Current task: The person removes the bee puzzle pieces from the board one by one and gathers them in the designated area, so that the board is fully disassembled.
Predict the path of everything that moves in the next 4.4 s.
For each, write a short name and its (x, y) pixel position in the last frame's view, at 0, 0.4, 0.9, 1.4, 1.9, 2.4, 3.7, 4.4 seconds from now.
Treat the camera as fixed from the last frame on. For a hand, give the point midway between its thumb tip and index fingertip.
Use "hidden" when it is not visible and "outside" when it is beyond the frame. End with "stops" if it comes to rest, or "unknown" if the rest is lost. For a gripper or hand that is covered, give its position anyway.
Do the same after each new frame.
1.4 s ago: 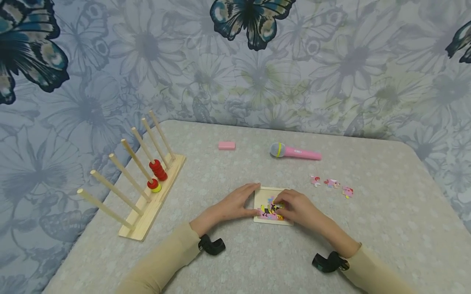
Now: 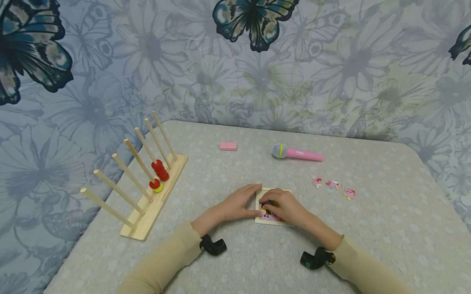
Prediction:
pink puzzle piece with red flower: (318, 182) (318, 182) (316, 183) (317, 184) (279, 205) (278, 208) hidden hidden
right hand: (255, 205) (281, 187) (307, 182) (308, 183) (270, 206) (273, 210) (258, 203) (256, 202)

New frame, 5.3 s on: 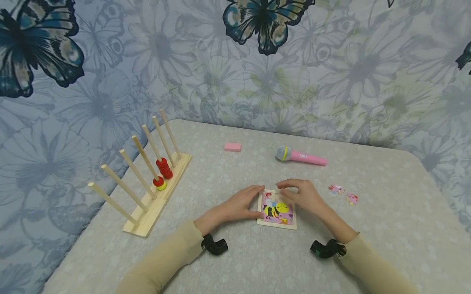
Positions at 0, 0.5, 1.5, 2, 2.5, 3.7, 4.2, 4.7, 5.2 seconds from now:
pink puzzle piece with blue patch: (336, 189) (335, 189) (276, 211) (275, 204) (277, 198) stops
pink puzzle piece with yellow tab: (352, 198) (352, 198) (352, 198) (352, 198) (352, 198) (352, 198) (353, 200) (344, 194) (286, 203)
right hand: (274, 188) (329, 187) (270, 212) (270, 206) (270, 200) (295, 187) (345, 196) (333, 194) (278, 207)

